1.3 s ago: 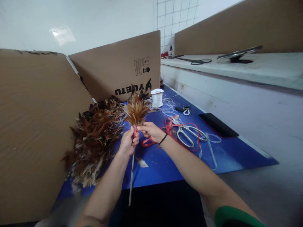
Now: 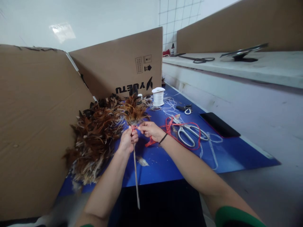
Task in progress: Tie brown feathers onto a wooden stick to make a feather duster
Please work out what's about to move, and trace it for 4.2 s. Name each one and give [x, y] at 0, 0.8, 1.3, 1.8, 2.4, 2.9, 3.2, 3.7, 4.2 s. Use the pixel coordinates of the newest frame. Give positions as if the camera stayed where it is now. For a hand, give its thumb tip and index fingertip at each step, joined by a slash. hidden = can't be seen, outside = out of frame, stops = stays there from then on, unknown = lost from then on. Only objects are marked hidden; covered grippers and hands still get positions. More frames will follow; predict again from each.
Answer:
brown feather duster on wooden stick: [134, 127] [134, 128] [130, 127] [129, 126] [130, 128] [132, 127] [129, 126] [123, 124] [118, 124]
left hand: [133, 124]/[134, 130] [134, 124]/[135, 129] [133, 124]/[132, 127] [130, 123]/[131, 126] [132, 123]/[134, 127] [133, 124]/[135, 126] [130, 123]/[133, 124] [123, 122]/[125, 123] [118, 122]/[119, 122]
right hand: [137, 129]/[140, 129] [140, 128]/[140, 128] [142, 125]/[143, 126] [147, 125]/[148, 126] [137, 129]/[136, 129] [142, 127]/[141, 129] [144, 125]/[144, 128] [150, 122]/[150, 125] [160, 118]/[160, 121]

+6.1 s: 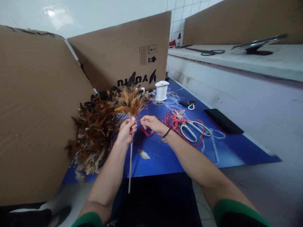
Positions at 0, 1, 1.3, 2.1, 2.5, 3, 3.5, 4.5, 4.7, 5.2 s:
brown feather duster on wooden stick: [133, 120] [130, 119] [131, 118] [125, 113] [122, 116] [123, 117] [123, 116] [127, 116] stops
large silver scissors: [188, 126] [188, 126] [188, 126] [188, 126] [189, 126] [214, 110] [167, 127] [148, 137] [151, 136] [160, 128]
left hand: [136, 118]/[133, 122] [132, 116]/[133, 117] [131, 117]/[134, 116] [125, 111]/[127, 111] [123, 113]/[124, 114] [124, 116]/[125, 116] [124, 115]/[125, 115] [126, 115]/[129, 115] stops
right hand: [141, 123]/[141, 124] [184, 124]/[180, 124] [228, 135]/[222, 134] [204, 126]/[198, 125] [201, 130]/[197, 123] [232, 110]/[232, 98] [177, 122]/[168, 126] [145, 132]/[140, 140] [147, 130]/[144, 138] [155, 129]/[160, 129]

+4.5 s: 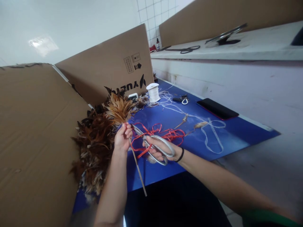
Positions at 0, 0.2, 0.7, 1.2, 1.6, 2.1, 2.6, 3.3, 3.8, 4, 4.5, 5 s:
brown feather duster on wooden stick: [126, 125] [126, 126] [126, 126] [131, 127] [132, 128] [137, 129] [136, 126] [137, 126] [137, 127] [136, 128] stops
large silver scissors: [151, 142] [153, 140] [160, 129] [166, 124] [170, 123] stops
left hand: [125, 125]/[127, 124] [125, 125]/[127, 124] [126, 125]/[128, 125] [131, 126]/[133, 126] [133, 126]/[136, 127] [137, 126]/[140, 127] [138, 128]/[136, 126] [137, 127]/[134, 128] [137, 127]/[135, 129] [137, 126]/[135, 129] [135, 126]/[134, 129] [137, 128]/[136, 129]
right hand: [146, 137]/[144, 146] [149, 134]/[147, 143] [156, 132]/[161, 130] [165, 124]/[162, 119] [135, 129]/[138, 128] [142, 131]/[141, 131] [142, 129]/[138, 129] [141, 131]/[135, 131] [142, 132]/[135, 131] [141, 133]/[136, 133] [142, 131]/[138, 132] [142, 130]/[140, 132]

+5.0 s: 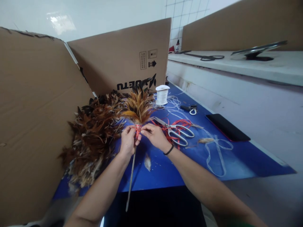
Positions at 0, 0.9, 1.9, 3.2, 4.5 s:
left hand: [138, 127]/[136, 128] [138, 129]/[136, 127] [140, 129]/[137, 127] [140, 131]/[141, 129] [144, 133]/[143, 134]

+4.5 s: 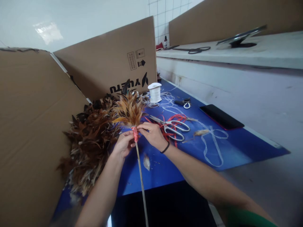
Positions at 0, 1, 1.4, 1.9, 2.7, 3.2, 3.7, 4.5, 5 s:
brown feather duster on wooden stick: [135, 132] [134, 130] [134, 129] [136, 127] stops
left hand: [138, 134]/[138, 135] [138, 130]/[137, 131] [137, 130]/[135, 131] [137, 130]/[136, 129] [136, 129]/[136, 128] [136, 129]/[136, 129] [136, 129]/[134, 129] [134, 129]/[132, 128] [133, 129]/[134, 126]

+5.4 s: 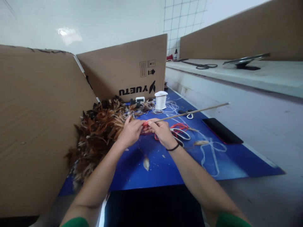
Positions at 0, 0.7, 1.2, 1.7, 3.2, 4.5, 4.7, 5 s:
left hand: [142, 127]/[148, 123] [145, 123]/[149, 120] [148, 126]/[151, 122] [147, 126]/[151, 123] [147, 127]/[149, 127] [147, 131]/[148, 130] stops
right hand: [148, 122]/[146, 123] [153, 123]/[151, 120] [152, 125]/[150, 128] [151, 126]/[149, 127] [152, 128]/[149, 129] [152, 133]/[146, 130] [150, 132]/[147, 131] [149, 132]/[151, 128]

